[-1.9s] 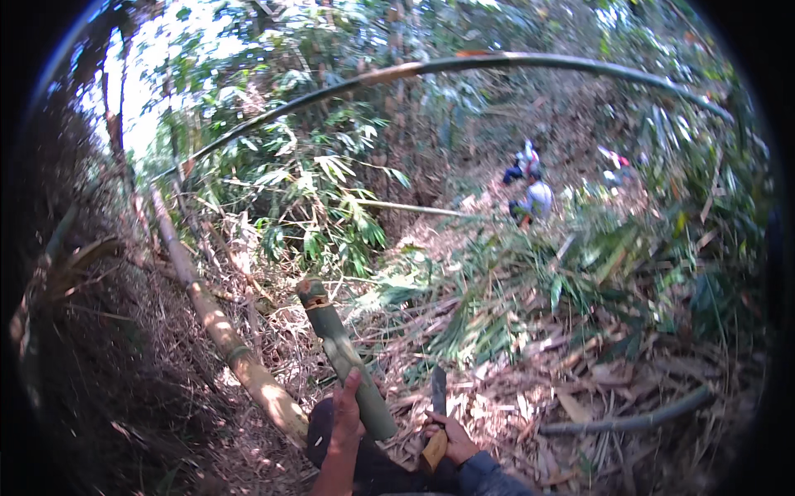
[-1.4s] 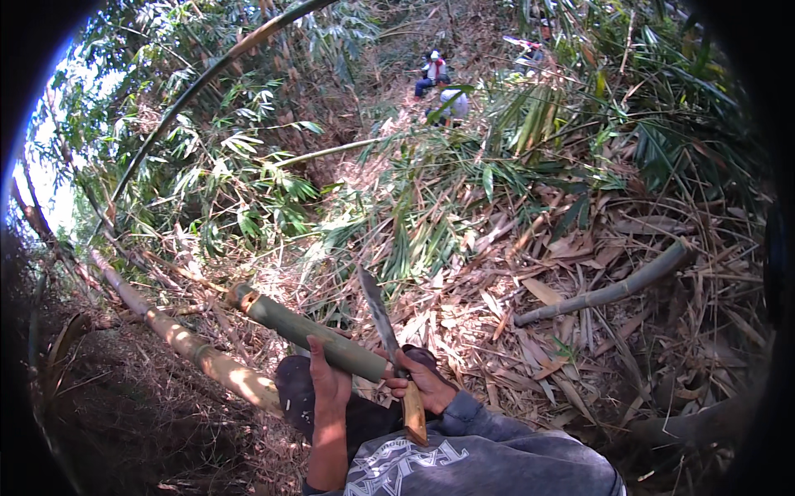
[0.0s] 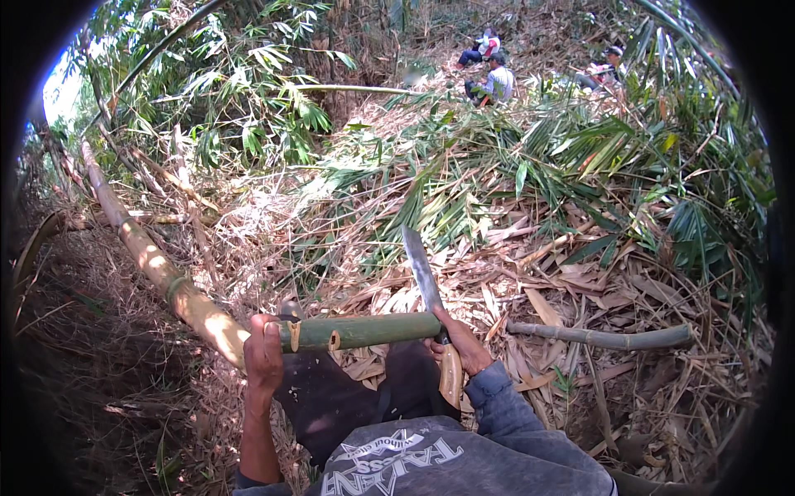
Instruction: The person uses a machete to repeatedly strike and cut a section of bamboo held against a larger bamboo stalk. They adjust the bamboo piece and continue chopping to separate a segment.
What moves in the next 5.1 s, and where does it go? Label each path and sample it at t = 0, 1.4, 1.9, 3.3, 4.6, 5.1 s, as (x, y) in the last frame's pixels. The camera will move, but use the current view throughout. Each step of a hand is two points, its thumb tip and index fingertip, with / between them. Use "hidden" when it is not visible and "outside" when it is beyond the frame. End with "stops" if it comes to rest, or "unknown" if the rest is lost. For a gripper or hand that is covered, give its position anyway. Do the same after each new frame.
machete with wooden handle: (434, 306) (472, 377) (475, 303) (535, 370) (517, 392) (509, 392)
green bamboo piece with node: (348, 332) (388, 313) (382, 305) (495, 327) (510, 323) (427, 322)
green bamboo tube offcut: hidden hidden hidden (539, 327) (525, 382) (525, 382)
left hand: (270, 325)/(275, 322) (334, 312)/(334, 319) (347, 316)/(338, 317) (475, 312)/(472, 327) (507, 297)/(513, 330) (414, 308)/(432, 301)
right hand: (438, 308)/(426, 326) (471, 367)/(470, 372) (469, 312)/(469, 313) (513, 419)/(507, 423) (507, 413)/(504, 421) (507, 423)/(507, 428)

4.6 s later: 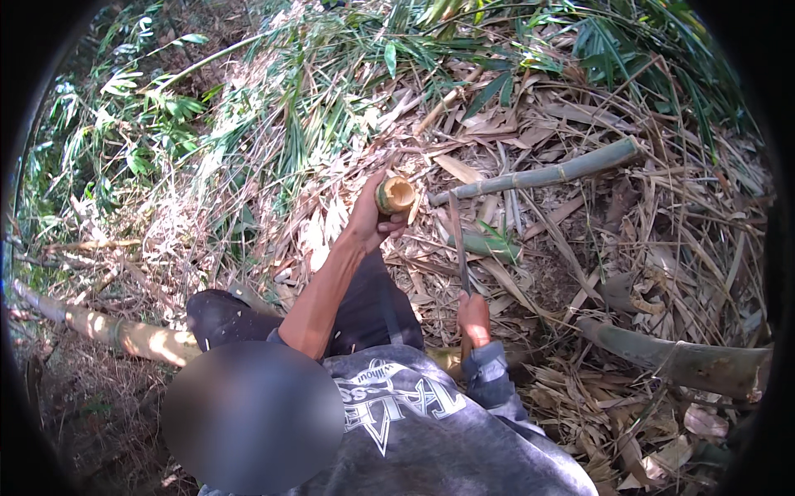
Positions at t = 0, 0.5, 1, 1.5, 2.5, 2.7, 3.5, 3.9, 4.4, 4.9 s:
machete with wooden handle: (462, 267) (460, 269) (432, 250) (289, 194) (136, 343) (142, 342) (125, 343) (124, 344) (148, 338) (142, 342)
green bamboo piece with node: (394, 196) (299, 234) (221, 270) (169, 318) (145, 347) stops
left hand: (378, 170)/(401, 202) (273, 227)/(298, 211) (202, 282)/(209, 249) (166, 327)/(165, 314) (141, 350)/(147, 351) (142, 349)/(148, 350) (144, 348)/(149, 352) (141, 348)/(147, 352) (146, 349)/(143, 356) (145, 348)/(151, 353)
right hand: (460, 292)/(463, 302) (473, 301)/(476, 306) (440, 274)/(450, 280) (327, 234)/(332, 237) (161, 320)/(156, 320) (167, 318)/(163, 317) (158, 320)/(155, 319) (154, 324)/(153, 322) (172, 317)/(172, 313) (168, 320)/(167, 317)

